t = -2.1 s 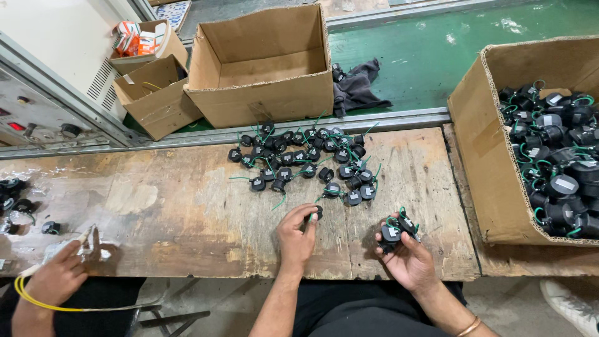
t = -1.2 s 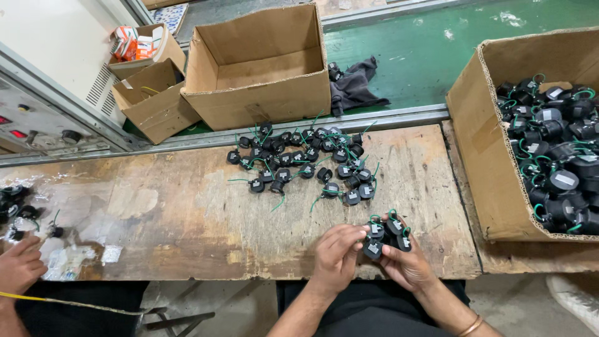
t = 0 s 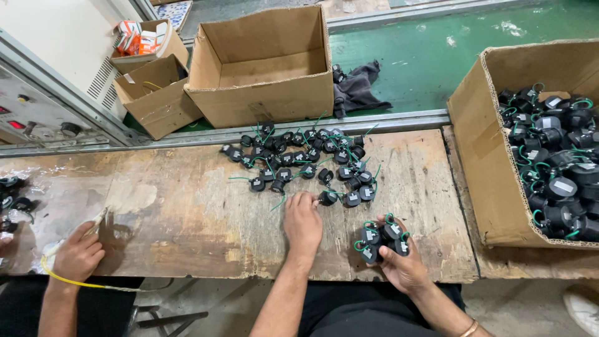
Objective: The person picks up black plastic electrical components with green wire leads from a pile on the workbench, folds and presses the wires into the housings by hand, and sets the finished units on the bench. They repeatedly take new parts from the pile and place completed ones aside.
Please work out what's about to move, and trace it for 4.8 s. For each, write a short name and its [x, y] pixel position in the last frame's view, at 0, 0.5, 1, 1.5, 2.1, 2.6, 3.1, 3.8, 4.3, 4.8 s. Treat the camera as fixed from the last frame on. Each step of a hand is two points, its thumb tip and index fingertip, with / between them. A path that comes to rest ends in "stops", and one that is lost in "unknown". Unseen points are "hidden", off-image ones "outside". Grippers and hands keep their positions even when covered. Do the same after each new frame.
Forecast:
bunch of black components with green wires: [384, 241] [376, 240] [380, 244] [387, 234] [387, 238] [388, 242] [386, 235] [380, 239] [473, 252] hidden
black component with green wire: [328, 198] [365, 248] [369, 254] hidden hidden hidden hidden hidden hidden hidden
left hand: [316, 204]/[314, 201] [356, 234]/[355, 230] [371, 237]/[374, 222] [375, 239]/[378, 234] [375, 240]/[375, 233] [378, 243]/[369, 245] [331, 221]/[325, 214] [339, 223]/[337, 217] [342, 227]/[339, 223] [346, 225]/[342, 222]
right hand: [381, 249]/[382, 217] [385, 249]/[373, 214] [385, 255]/[370, 220] [386, 245]/[378, 210] [396, 241]/[378, 215] [394, 245]/[380, 217] [404, 241]/[388, 211] [375, 252]/[377, 221] [451, 267]/[476, 226] [573, 143]/[590, 113]

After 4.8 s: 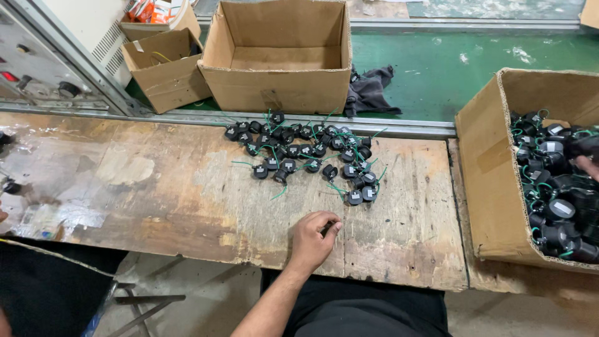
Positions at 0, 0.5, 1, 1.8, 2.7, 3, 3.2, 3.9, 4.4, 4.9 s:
black component with green wire: [354, 198] [354, 198] [343, 196] [364, 243] [367, 247] [365, 246] [365, 247] [362, 252] [364, 253] [375, 250]
black component with green wire: [280, 176] [280, 176] [280, 176] [280, 176] [304, 200] [316, 210] [325, 217] [359, 244] [360, 246] hidden
black component with green wire: [287, 166] [287, 166] [287, 166] [287, 166] [287, 166] [287, 166] [287, 166] [287, 166] [287, 166] [299, 186]
left hand: [339, 225]/[336, 222] [335, 217]/[331, 206] [335, 193]/[334, 186] [364, 238]/[358, 230] [310, 208]/[304, 192] [329, 227]/[341, 215] [355, 253]/[371, 247] [349, 251]/[346, 245] [354, 243]/[348, 232] [303, 190]/[300, 178]
right hand: [564, 171]/[583, 145] [477, 216]/[477, 201] [345, 263]/[338, 242] [355, 248]/[355, 235] [355, 252]/[356, 230] [359, 255]/[362, 224] [356, 250]/[353, 228] [346, 259]/[357, 223] [348, 258]/[365, 227] [356, 254]/[356, 238]

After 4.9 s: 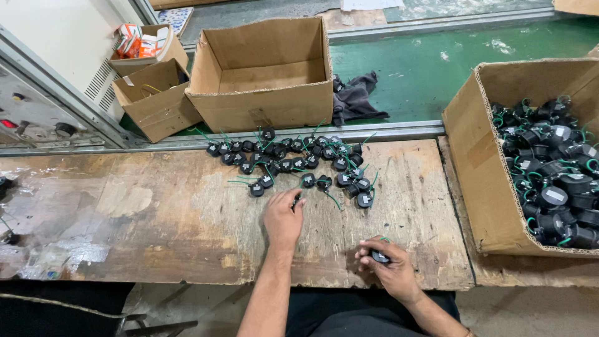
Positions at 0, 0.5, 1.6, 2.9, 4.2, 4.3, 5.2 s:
black component with green wire: [295, 199] [369, 257] [374, 264] [366, 273] [392, 264] [421, 274] hidden
black component with green wire: [308, 180] [308, 180] [305, 191] [300, 212] [300, 212] [300, 212] [296, 228]
left hand: [303, 201]/[299, 190] [371, 245]/[368, 235] [310, 201]/[304, 186] [352, 273]/[351, 267] [262, 236]/[264, 234] [265, 232]/[264, 229] [309, 223]/[308, 210]
right hand: [363, 260]/[361, 243] [357, 269]/[360, 245] [353, 276]/[362, 262] [347, 288]/[353, 260] [371, 276]/[374, 265] [396, 288]/[401, 278] [426, 246]/[427, 237]

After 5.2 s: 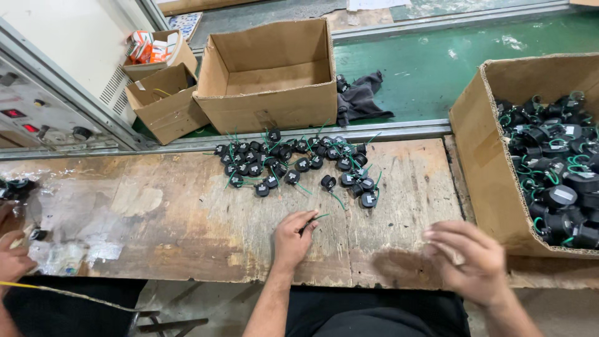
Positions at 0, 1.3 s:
black component with green wire: [302, 227] [363, 268]
left hand: [316, 223]/[314, 210] [329, 217]/[323, 212]
right hand: [433, 247]/[434, 237] [350, 276]/[355, 259]

